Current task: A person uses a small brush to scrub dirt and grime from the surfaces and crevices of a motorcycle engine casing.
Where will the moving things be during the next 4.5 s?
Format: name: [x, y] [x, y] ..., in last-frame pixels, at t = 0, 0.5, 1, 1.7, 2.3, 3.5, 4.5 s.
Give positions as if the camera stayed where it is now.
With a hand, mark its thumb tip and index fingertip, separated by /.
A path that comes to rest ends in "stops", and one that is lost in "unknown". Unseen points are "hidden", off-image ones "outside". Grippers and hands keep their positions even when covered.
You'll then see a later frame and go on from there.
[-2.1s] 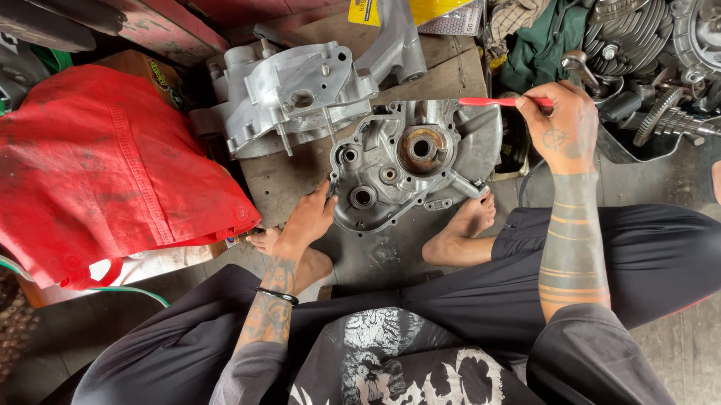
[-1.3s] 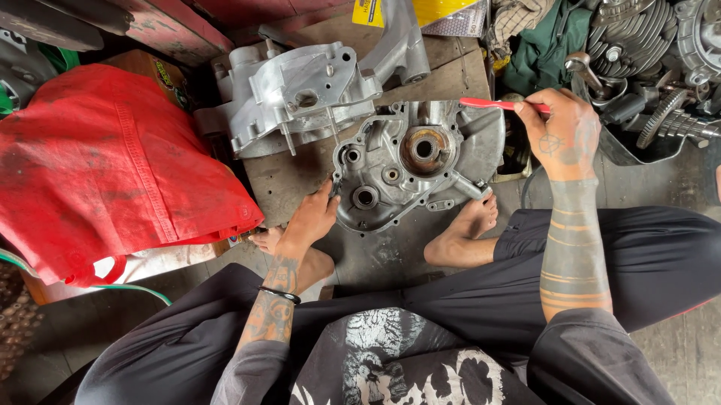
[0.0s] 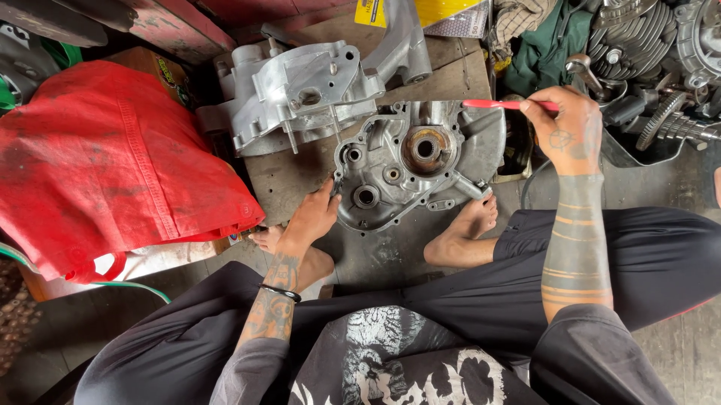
red toothbrush: [509, 105] [510, 104] [502, 109] [506, 107] [503, 112] [482, 122] [511, 91]
right hand: [526, 108]/[533, 102] [527, 107]/[533, 99] [517, 112]/[523, 103] [522, 110]/[530, 104] [518, 112]/[529, 112] [501, 127]/[495, 119] [524, 96]/[531, 97]

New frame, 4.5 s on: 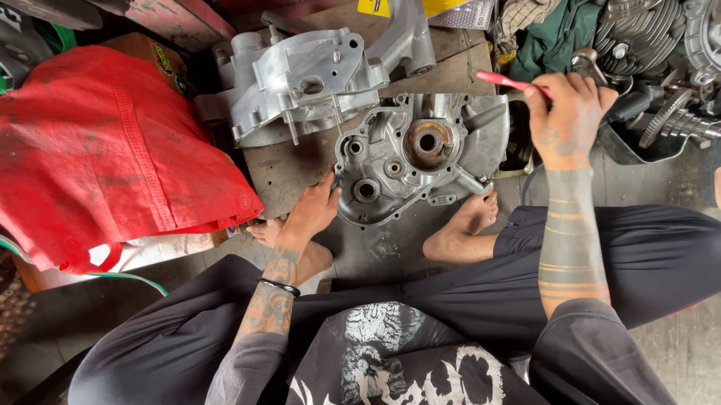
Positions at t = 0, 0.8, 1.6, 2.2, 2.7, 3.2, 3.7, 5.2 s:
red toothbrush: [515, 84] [481, 48] [483, 50] [473, 56] [432, 58] [437, 72] [435, 84] [424, 133]
right hand: [528, 91]/[535, 91] [477, 51]/[506, 31] [481, 54]/[506, 33] [471, 64]/[490, 44] [423, 61]/[454, 45] [432, 75]/[460, 63] [436, 83]/[462, 75] [433, 131]/[443, 128]

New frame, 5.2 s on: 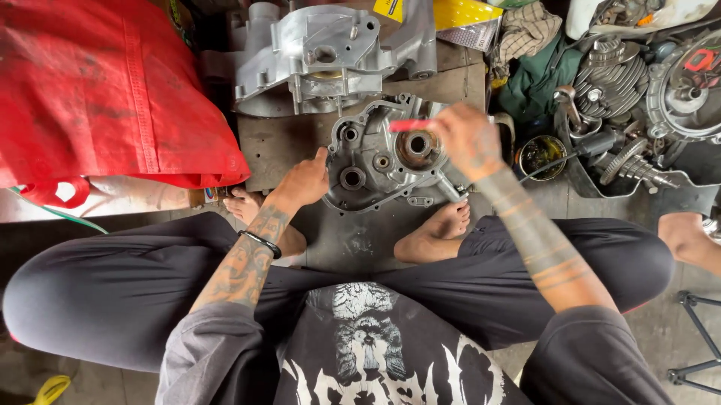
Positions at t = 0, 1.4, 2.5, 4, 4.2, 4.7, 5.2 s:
red toothbrush: [421, 125] [368, 133] [340, 145] [338, 174] [346, 164] [345, 181] [346, 171]
small dark-handled metal pick: hidden hidden [319, 162] [307, 183] stops
left hand: [323, 170]/[322, 153] [321, 167]/[322, 149] [322, 168]/[316, 151] [308, 196]/[302, 186] [307, 194]/[302, 177] [296, 177]/[299, 162] [296, 178]/[299, 164]
right hand: [430, 124]/[439, 124] [367, 158]/[371, 132] [357, 165]/[338, 136] [360, 180]/[340, 168] [367, 176]/[347, 158] [365, 185]/[349, 174] [367, 180]/[350, 168]

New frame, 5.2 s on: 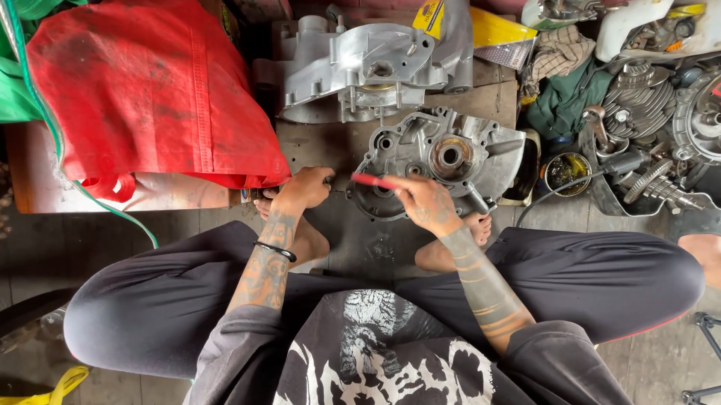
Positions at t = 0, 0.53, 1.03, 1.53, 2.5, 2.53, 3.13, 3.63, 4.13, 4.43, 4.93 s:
red toothbrush: [380, 182] [393, 173] [406, 150] [396, 155] hidden hidden hidden [394, 139] [399, 140] [398, 140] [424, 150]
engine casing half with brown-stained bore: [439, 163] [439, 163] [439, 163] [440, 159] [447, 155] [448, 155] [449, 157] [444, 160] [448, 159] [448, 160] [449, 153]
small dark-handled metal pick: [336, 188] [339, 186] [343, 177] [343, 177] [355, 174] [356, 174] [355, 175] [355, 176] [356, 175] [355, 176] hidden
left hand: [329, 186]/[331, 171] [333, 183]/[331, 170] [349, 175]/[339, 169] [351, 178]/[342, 170] [358, 174]/[355, 167] [358, 175]/[354, 168] [357, 175]/[355, 169] [360, 178]/[356, 169] [361, 178]/[356, 168] [359, 178]/[356, 169] [371, 186]/[359, 165]
right hand: [400, 192]/[383, 179] [412, 182]/[400, 170] [420, 177]/[408, 155] [417, 178]/[404, 158] [404, 139]/[406, 143] [402, 138]/[405, 143] [402, 146]/[408, 150] [411, 140]/[415, 145] [404, 133]/[419, 133] [413, 148]/[417, 151] [411, 130]/[414, 138]

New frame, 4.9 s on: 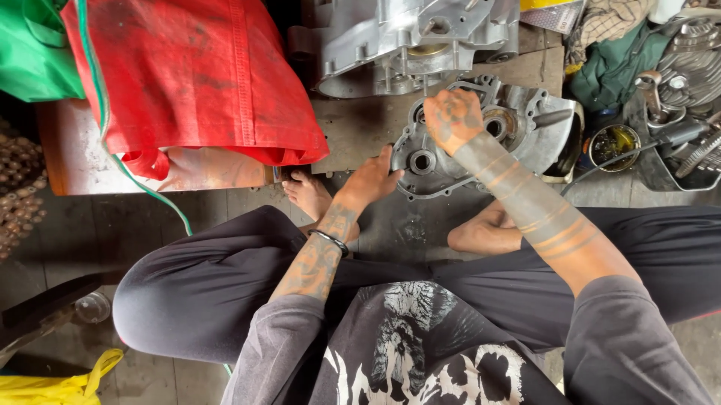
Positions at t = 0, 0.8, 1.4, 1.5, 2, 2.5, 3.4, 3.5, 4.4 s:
red toothbrush: [459, 134] [516, 155] [541, 166] [544, 162] [553, 153] [540, 156] [586, 130] [583, 133] [548, 146]
engine casing half with brown-stained bore: [483, 136] [480, 138] [474, 150] stops
left hand: [401, 171]/[387, 150] [397, 171]/[387, 152] [404, 152]/[386, 131] [405, 149]/[383, 128] [404, 151]/[396, 130] [408, 157]/[408, 135] [400, 159]/[391, 140] stops
right hand: [441, 113]/[445, 121] [534, 165]/[531, 159] [562, 176]/[558, 163] [564, 170]/[560, 161] [569, 161]/[568, 155] [558, 158]/[560, 152] [590, 139]/[596, 135] [590, 139]/[596, 137] [561, 152]/[558, 151]

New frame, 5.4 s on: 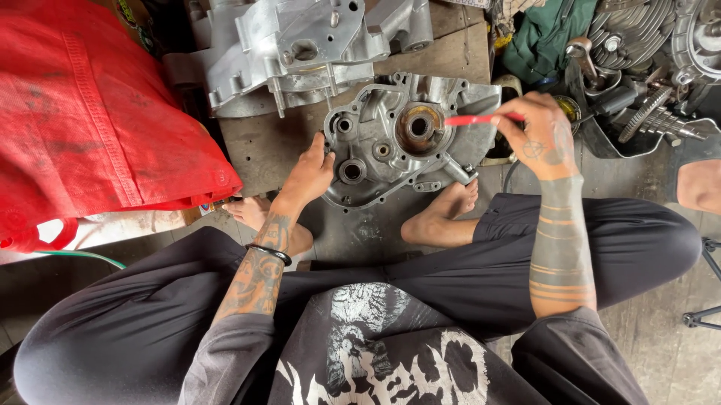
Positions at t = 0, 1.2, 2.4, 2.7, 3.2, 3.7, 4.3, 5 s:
red toothbrush: [483, 119] [478, 148] [491, 158] [478, 152] [479, 154] [471, 143] [488, 147] [460, 150]
engine casing half with brown-stained bore: [408, 138] [406, 137] [406, 136] [406, 138] [401, 137] [398, 137] stops
left hand: [330, 156]/[318, 136] [327, 156]/[317, 135] [327, 153]/[312, 133] [329, 154]/[313, 134] [328, 153]/[314, 133] [323, 150]/[307, 132] stops
right hand: [495, 121]/[496, 117] [498, 140]/[498, 134] [507, 151]/[507, 154] [495, 148]/[497, 148] [490, 148]/[496, 147] [488, 138]/[489, 138] [508, 136]/[507, 141] [486, 141]/[486, 141]

